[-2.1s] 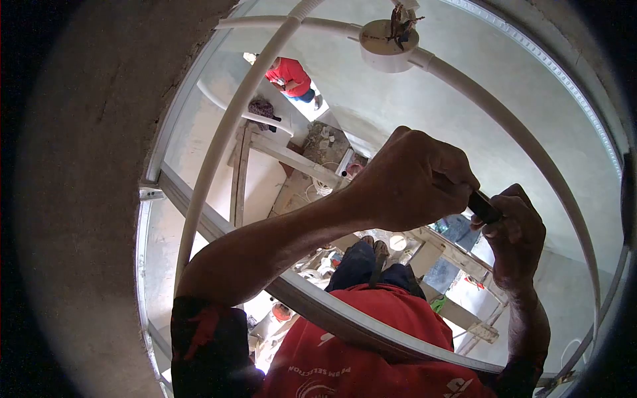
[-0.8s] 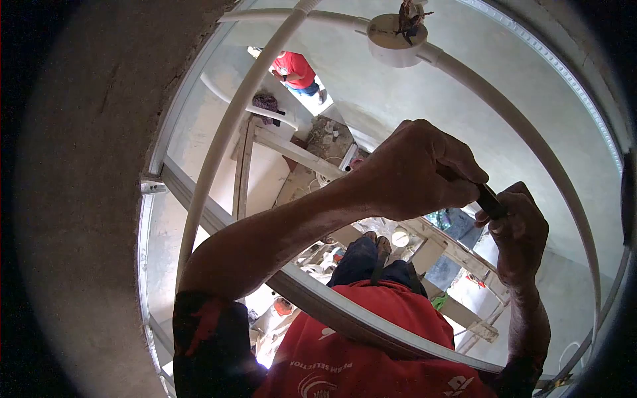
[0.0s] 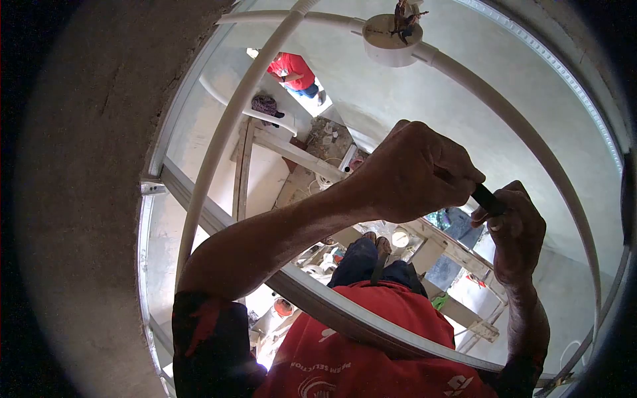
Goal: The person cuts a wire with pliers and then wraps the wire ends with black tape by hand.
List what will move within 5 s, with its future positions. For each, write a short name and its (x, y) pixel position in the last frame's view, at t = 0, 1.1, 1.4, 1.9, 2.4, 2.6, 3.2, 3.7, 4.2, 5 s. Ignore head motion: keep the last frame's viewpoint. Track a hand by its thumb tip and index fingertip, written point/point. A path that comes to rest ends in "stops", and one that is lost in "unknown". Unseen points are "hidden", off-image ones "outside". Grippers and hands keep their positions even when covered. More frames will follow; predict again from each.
black electrical tape roll: (488, 200) (480, 198) (473, 194) (448, 202) (474, 181) (472, 178) (467, 179) (466, 179) (481, 176) (463, 199)
left hand: (463, 188)/(471, 180) (458, 186)/(462, 178) (447, 178)/(441, 171) (300, 69)/(269, 55) (450, 177)/(446, 155) (456, 181)/(456, 165) (453, 163)/(444, 158) (455, 164)/(442, 154) (466, 159)/(462, 154) (459, 132)/(443, 136)
right hand: (488, 212)/(487, 202) (480, 212)/(482, 198) (476, 213)/(476, 196) (449, 222)/(453, 207) (476, 202)/(481, 191) (473, 200)/(480, 186) (466, 198)/(467, 171) (464, 194)/(462, 174) (476, 194)/(476, 174) (454, 224)/(469, 210)

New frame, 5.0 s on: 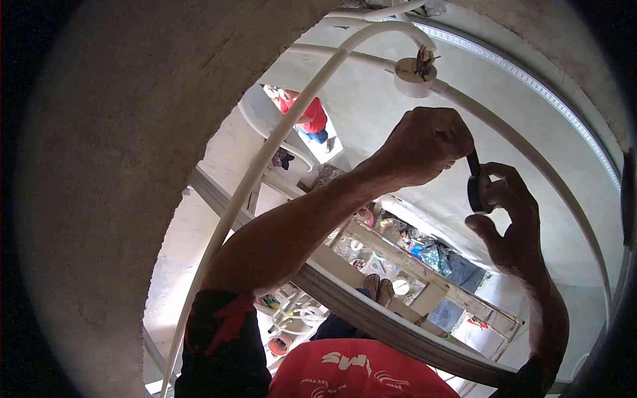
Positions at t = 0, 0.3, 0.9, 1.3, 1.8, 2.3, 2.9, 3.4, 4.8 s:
black electrical tape roll: (479, 193) (503, 179) (450, 48) (455, 64) (447, 83) (446, 86) (446, 87) (438, 86) (415, 39)
left hand: (471, 141)/(459, 147) (471, 133)/(463, 132) (409, 55)/(407, 57) (415, 62)/(413, 65) (427, 70)/(421, 75) (427, 64)/(425, 65) (431, 68)/(429, 67) (425, 66)/(425, 62) (430, 67)/(418, 68)
right hand: (474, 216)/(485, 199) (497, 200)/(505, 182) (462, 69)/(452, 44) (465, 75)/(455, 59) (452, 102)/(450, 75) (454, 107)/(448, 75) (445, 109)/(449, 78) (437, 101)/(439, 80) (431, 51)/(421, 33)

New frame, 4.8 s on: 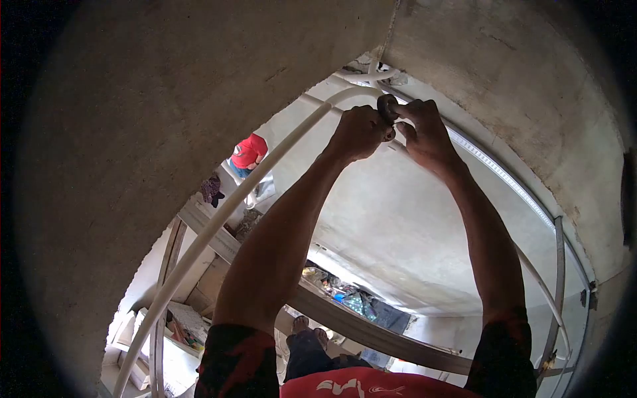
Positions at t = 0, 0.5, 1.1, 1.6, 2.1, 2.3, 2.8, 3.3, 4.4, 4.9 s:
black electrical tape roll: (388, 108) (404, 124) (384, 117) (382, 112) (401, 124) (398, 142) (381, 110) (408, 118) stops
left hand: (393, 131)/(382, 130) (396, 130)/(384, 128) (381, 124)/(380, 115) (393, 129)/(380, 111) (392, 123)/(378, 111) (391, 122)/(388, 127) (385, 119)/(373, 104) (399, 127)/(389, 119) (393, 130)/(386, 125) (373, 109)/(377, 106)
right hand: (397, 119)/(394, 105) (416, 129)/(410, 119) (386, 115)/(385, 116) (406, 120)/(386, 110) (409, 132)/(405, 119) (402, 152)/(402, 137) (379, 114)/(378, 112) (410, 128)/(412, 117) (413, 129)/(412, 120) (371, 122)/(379, 128)

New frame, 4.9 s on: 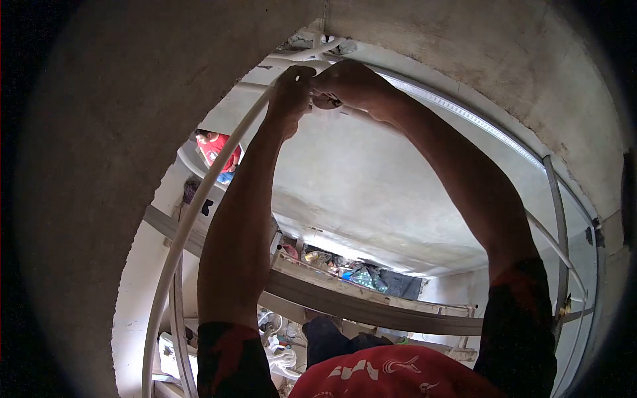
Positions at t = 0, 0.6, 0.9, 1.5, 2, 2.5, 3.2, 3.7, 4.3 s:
black electrical tape roll: (349, 78) (350, 78) (342, 106) (338, 75) (345, 102) (324, 71) hidden hidden (354, 93)
left hand: (316, 79)/(320, 75) (343, 93)/(334, 94) (336, 89)/(334, 91) (333, 85)/(333, 84) (335, 91)/(336, 94) (317, 75)/(303, 66) (334, 87)/(335, 93) (312, 73)/(301, 68) (343, 91)/(340, 92)
right hand: (313, 92)/(324, 96) (357, 92)/(348, 79) (352, 118)/(343, 104) (348, 83)/(343, 78) (355, 105)/(348, 95) (320, 71)/(328, 80) (354, 107)/(344, 98) (313, 83)/(327, 91) (369, 98)/(360, 92)

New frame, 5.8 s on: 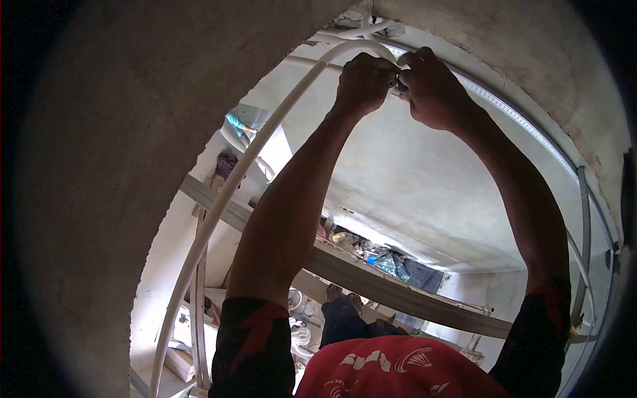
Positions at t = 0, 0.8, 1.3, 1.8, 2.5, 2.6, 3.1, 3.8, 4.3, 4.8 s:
black electrical tape roll: (402, 82) hidden hidden (443, 164) (439, 139) (440, 141) (417, 161) hidden hidden (412, 46)
bunch of electrical wire ends: (396, 83) (389, 81) (384, 80) (385, 80) (376, 86) (376, 83) (375, 89) (382, 79) stops
left hand: (391, 72)/(392, 74) (391, 63)/(391, 70) (389, 62)/(362, 70) (394, 81)/(378, 88) (358, 85)/(363, 84) (361, 85)/(365, 86) (360, 90)/(363, 83) (374, 78)/(367, 65) (381, 98)/(371, 68) (384, 101)/(373, 70)
right hand: (409, 91)/(407, 81) (397, 193)/(399, 179) (476, 215)/(472, 204) (446, 127)/(423, 133) (448, 105)/(422, 110) (448, 107)/(425, 111) (415, 133)/(397, 134) (392, 64)/(389, 69) (394, 70)/(390, 70) (400, 51)/(396, 52)

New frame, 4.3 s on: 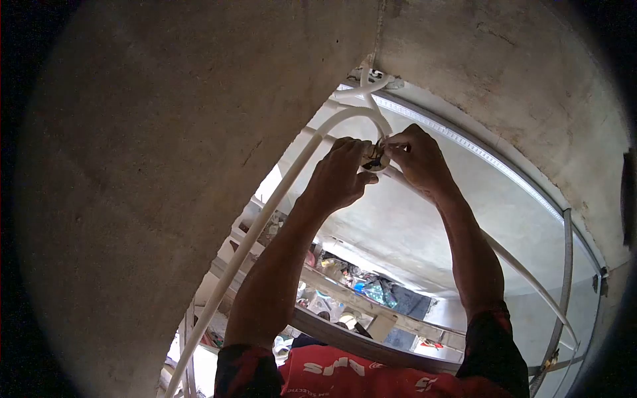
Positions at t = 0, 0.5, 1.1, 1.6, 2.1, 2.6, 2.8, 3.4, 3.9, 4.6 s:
black electrical tape roll: hidden (411, 123) (414, 125) (416, 126) (401, 147) (391, 150) (396, 140) (419, 134) (393, 128) (365, 116)
left hand: (375, 176)/(368, 144) (377, 179)/(370, 146) (382, 182)/(382, 148) (373, 168)/(376, 141) (387, 151)/(386, 146) (369, 149)/(365, 142) (365, 148)/(365, 144) (373, 148)/(377, 143) (361, 143)/(351, 135) (366, 154)/(356, 140)
right hand: (390, 150)/(386, 147) (399, 129)/(395, 128) (395, 139)/(392, 135) (398, 148)/(405, 124) (386, 158)/(392, 132) (380, 155)/(391, 145) (386, 143)/(393, 136) (404, 140)/(407, 133) (386, 138)/(388, 128) (371, 136)/(371, 120)

